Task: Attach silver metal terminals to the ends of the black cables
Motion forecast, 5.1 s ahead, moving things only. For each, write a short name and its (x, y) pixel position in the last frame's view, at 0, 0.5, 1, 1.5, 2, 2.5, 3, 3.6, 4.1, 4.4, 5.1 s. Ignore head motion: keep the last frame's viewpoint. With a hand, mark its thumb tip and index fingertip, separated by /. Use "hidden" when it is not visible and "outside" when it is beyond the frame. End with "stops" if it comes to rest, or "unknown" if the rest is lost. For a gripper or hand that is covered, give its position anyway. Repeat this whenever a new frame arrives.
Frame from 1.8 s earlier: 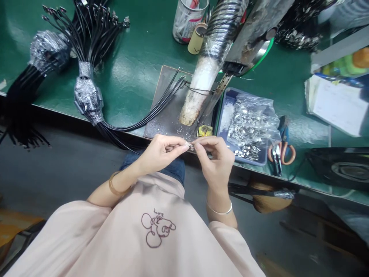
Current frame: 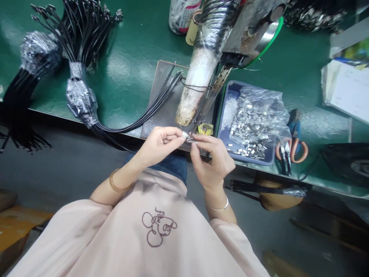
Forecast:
thin silver solder wire: hidden (203, 131) (220, 110) (234, 93) (235, 94) hidden hidden hidden hidden hidden (209, 122)
small silver metal terminal: hidden hidden hidden hidden (232, 135) (198, 145) (195, 146) (195, 144) (196, 149) (194, 142) (190, 135)
left hand: (188, 139)/(187, 146) (189, 150)/(181, 159) (190, 158)/(186, 161) (180, 168)/(177, 168) (191, 152)/(184, 153) (186, 149)/(184, 150) (185, 150)/(185, 152) (184, 150)/(184, 153) (187, 150)/(188, 153) (189, 145)/(189, 147) (188, 138)/(186, 141)
right hand: (193, 143)/(191, 147) (203, 147)/(204, 150) (222, 147)/(217, 154) (222, 131)/(224, 134) (234, 137)/(232, 139) (201, 148)/(201, 146) (196, 149)/(195, 148) (197, 149)/(195, 148) (204, 150)/(201, 147) (203, 148)/(205, 148) (193, 141)/(192, 144)

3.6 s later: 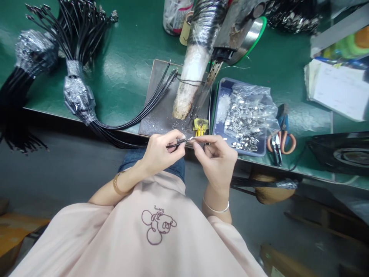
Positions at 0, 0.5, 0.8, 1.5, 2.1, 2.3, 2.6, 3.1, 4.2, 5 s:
black cable: hidden hidden hidden hidden hidden hidden hidden (110, 128) (123, 142) (122, 142)
thin silver solder wire: hidden hidden hidden (204, 116) (202, 119) (245, 132) (233, 90) (231, 87) (212, 101) (200, 116)
small silver metal terminal: (192, 138) (193, 142) (190, 136) (187, 129) (187, 141) (182, 166) hidden hidden hidden hidden
left hand: (182, 144)/(182, 147) (185, 144)/(185, 147) (186, 139)/(186, 141) (185, 132)/(183, 136) (182, 146)/(179, 150) (179, 164)/(174, 169) (161, 114)/(162, 111) (146, 107)/(148, 102) (192, 138)/(181, 141) (192, 144)/(182, 149)
right hand: (194, 143)/(192, 142) (201, 143)/(197, 140) (199, 141)/(201, 141) (190, 135)/(189, 138) (197, 147)/(198, 149) (256, 147)/(255, 141) (226, 134)/(230, 141) (225, 138)/(227, 140) (210, 135)/(206, 140) (190, 140)/(186, 142)

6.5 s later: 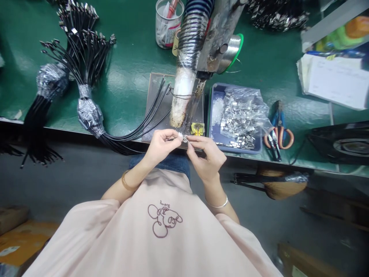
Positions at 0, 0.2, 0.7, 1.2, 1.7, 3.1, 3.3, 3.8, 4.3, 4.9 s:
left hand: (186, 140)/(183, 142) (185, 139)/(183, 141) (188, 137)/(184, 137) (181, 138)/(184, 138) (182, 138)/(182, 138) (187, 137)/(183, 141) (188, 137)/(183, 140) (187, 137)/(183, 141) (185, 137)/(182, 140) (185, 142)/(178, 149)

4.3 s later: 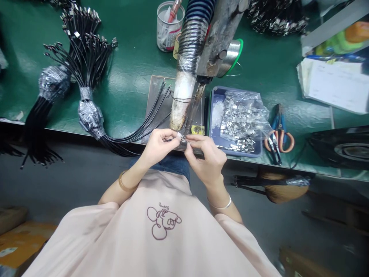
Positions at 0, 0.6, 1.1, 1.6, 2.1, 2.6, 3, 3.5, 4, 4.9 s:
thin silver solder wire: hidden hidden hidden hidden (193, 128) (196, 130) (197, 134) hidden hidden hidden
left hand: (185, 140)/(181, 143) (185, 145)/(178, 152) (184, 143)/(181, 149) (187, 139)/(182, 143) (186, 141)/(182, 149) (191, 150)/(182, 158) (186, 152)/(179, 159) (191, 169)/(185, 177) (187, 150)/(184, 152) (181, 149)/(179, 155)
right hand: (188, 143)/(187, 150) (188, 145)/(185, 149) (187, 144)/(185, 148) (187, 141)/(185, 144) (188, 143)/(186, 147) (198, 147)/(198, 150) (188, 151)/(187, 157) (214, 136)/(215, 138) (196, 149)/(194, 150) (191, 146)/(187, 153)

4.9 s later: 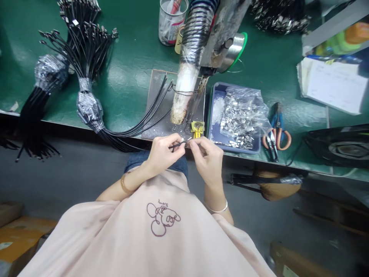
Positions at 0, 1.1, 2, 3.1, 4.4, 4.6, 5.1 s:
black cable: hidden hidden hidden hidden (121, 150) (122, 151) (130, 148)
thin silver solder wire: hidden hidden hidden (239, 115) (223, 95) (224, 96) (224, 92)
small silver metal terminal: (189, 139) (187, 143) (186, 134) (177, 147) hidden hidden hidden
left hand: (181, 144)/(179, 150) (181, 146)/(179, 152) (186, 136)/(182, 140) (178, 150)/(175, 149) (180, 141)/(175, 140) (179, 140)/(175, 137) (188, 166)/(187, 172)
right hand: (191, 141)/(187, 148) (188, 143)/(186, 150) (189, 140)/(187, 144) (255, 138)/(256, 138) (230, 142)/(234, 144) (229, 141)/(233, 145) (239, 127)/(243, 130)

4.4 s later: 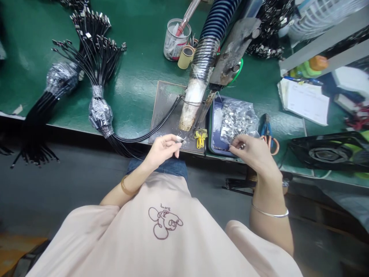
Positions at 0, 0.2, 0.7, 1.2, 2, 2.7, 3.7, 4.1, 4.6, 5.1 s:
black cable: (131, 155) (132, 156) (139, 153) stops
thin silver solder wire: (223, 106) (224, 106) (224, 103) (245, 114) (202, 133) (201, 131) hidden hidden (201, 134) (201, 135)
left hand: (189, 146)/(183, 145) (189, 145)/(183, 143) (195, 170)/(194, 176) (198, 155)/(191, 152) (205, 151)/(192, 160) (196, 153)/(197, 155) (191, 151)/(187, 153) (197, 151)/(187, 154) (200, 154)/(189, 157) (198, 150)/(189, 153)
right hand: (231, 147)/(234, 150) (230, 146)/(233, 150) (237, 134)/(241, 137) (260, 137)/(261, 142) (197, 149)/(195, 151) (199, 150)/(197, 154) (196, 152)/(197, 153) (192, 148)/(190, 150) (193, 150)/(190, 152) (198, 153)/(197, 153)

